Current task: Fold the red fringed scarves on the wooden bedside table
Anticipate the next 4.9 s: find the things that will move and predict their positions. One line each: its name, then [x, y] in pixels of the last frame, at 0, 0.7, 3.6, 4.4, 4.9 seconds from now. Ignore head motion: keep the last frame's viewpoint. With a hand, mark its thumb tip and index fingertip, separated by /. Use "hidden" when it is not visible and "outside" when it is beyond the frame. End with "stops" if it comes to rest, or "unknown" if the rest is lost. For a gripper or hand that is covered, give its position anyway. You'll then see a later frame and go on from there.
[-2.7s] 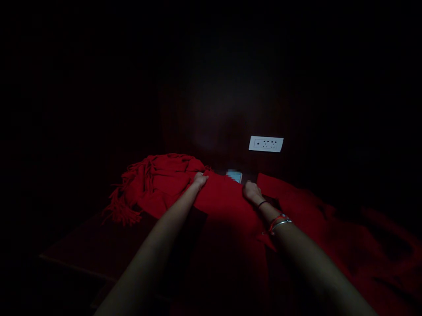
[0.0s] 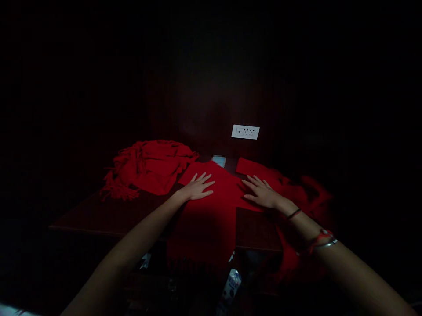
red fringed scarf: [216, 200] [228, 196] hidden [231, 196] [238, 183]
left hand: [213, 192]/[215, 183] [227, 193]/[228, 181] unknown
right hand: [247, 194]/[246, 180] [296, 160]/[294, 164] unknown

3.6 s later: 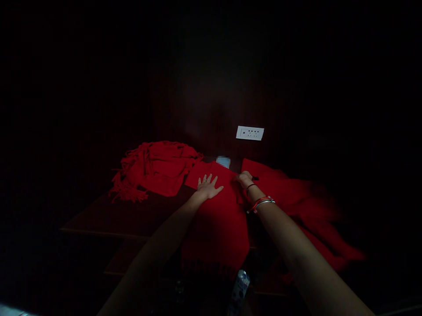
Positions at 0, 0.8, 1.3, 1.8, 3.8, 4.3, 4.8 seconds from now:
red fringed scarf: hidden [238, 197] [246, 184] [255, 169] [233, 196] [219, 172] [216, 193]

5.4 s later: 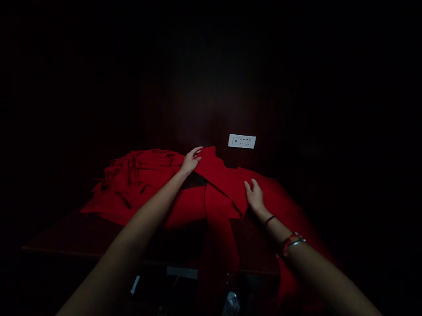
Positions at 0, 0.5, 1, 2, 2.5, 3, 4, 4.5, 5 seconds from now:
red fringed scarf: [211, 193] [212, 202] [210, 208] [219, 213] [221, 217] [219, 213] [203, 211] [197, 203] [181, 191]
left hand: [200, 160]/[202, 149] [196, 199]/[193, 186] [187, 212]/[198, 207] [209, 210]/[214, 206] [212, 216]/[210, 210] [213, 208]/[214, 197] [150, 184]/[146, 188] [154, 196]/[153, 195] [98, 120]/[116, 128]
right hand: [244, 183]/[245, 181] [236, 201]/[238, 194] [235, 207]/[246, 191] [255, 216]/[254, 206] [240, 220]/[237, 205] [221, 215]/[221, 201] [200, 217]/[200, 203] [197, 182]/[198, 182] [204, 183]/[209, 184]

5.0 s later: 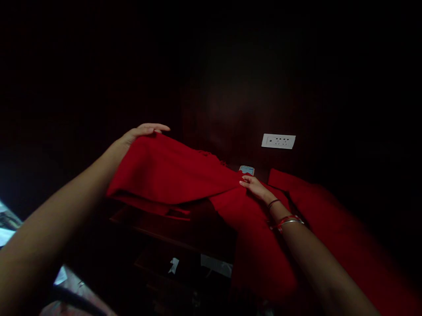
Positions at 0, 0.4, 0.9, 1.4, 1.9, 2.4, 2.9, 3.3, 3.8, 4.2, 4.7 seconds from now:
red fringed scarf: [218, 189] [219, 195] [229, 205] [236, 211] [239, 211] [236, 211] [235, 210] [238, 210] [246, 216] [244, 210] [242, 209]
left hand: [158, 126]/[168, 132] [145, 148]/[145, 143] [191, 202]/[200, 194] [199, 194]/[201, 193] [215, 211]/[221, 202] [210, 213]/[223, 211] [222, 213]/[223, 210] [222, 225]/[233, 222] [234, 223]/[231, 222] [243, 227]/[241, 226] [246, 226]/[240, 225]
right hand: [238, 183]/[243, 184] [229, 188]/[227, 183] [233, 209]/[231, 196] unknown

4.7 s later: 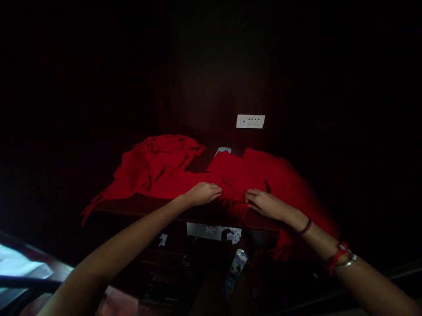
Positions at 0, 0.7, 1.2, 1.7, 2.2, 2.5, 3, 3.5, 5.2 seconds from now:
red fringed scarf: [218, 183] [219, 179] [221, 179] [222, 180] [223, 181] [224, 182] [224, 184] [227, 186] [229, 188]
left hand: [221, 195]/[217, 195] [220, 187]/[221, 188] [227, 194]/[226, 193] [227, 201]/[229, 198] [235, 202]/[241, 199] [232, 205]/[238, 205] [225, 210]/[231, 199] [222, 181]/[225, 174] unknown
right hand: [246, 209]/[245, 208] [258, 196]/[250, 193] [253, 198]/[251, 192] [268, 198]/[260, 195] [264, 200]/[260, 198] [267, 203]/[262, 204] [260, 205]/[252, 199] [279, 178]/[283, 164] [255, 168]/[249, 162]

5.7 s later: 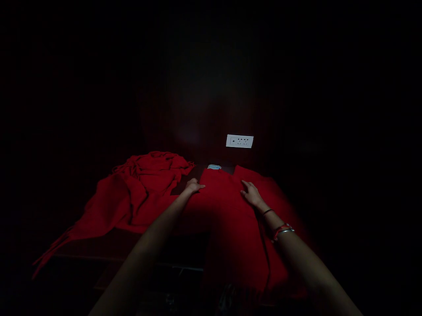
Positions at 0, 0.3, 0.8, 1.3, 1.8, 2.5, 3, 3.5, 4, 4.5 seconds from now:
red fringed scarf: [221, 206] [220, 202] [215, 210] [216, 213] [216, 212] [218, 213] [218, 211] stops
left hand: [203, 186]/[200, 185] [203, 172]/[202, 168] [203, 205]/[201, 195] [203, 206]/[201, 195] [205, 202]/[205, 191] [215, 209]/[209, 193] [209, 204]/[202, 192] [208, 203]/[199, 189] [209, 205]/[196, 187] [205, 201]/[194, 187]
right hand: [244, 189]/[240, 180] [244, 182]/[242, 172] [227, 214]/[225, 203] [238, 208]/[235, 207] [233, 209]/[232, 203] [235, 203]/[233, 204] [238, 208]/[237, 209] [244, 206]/[240, 204] [227, 213]/[225, 202] [244, 209]/[241, 206]

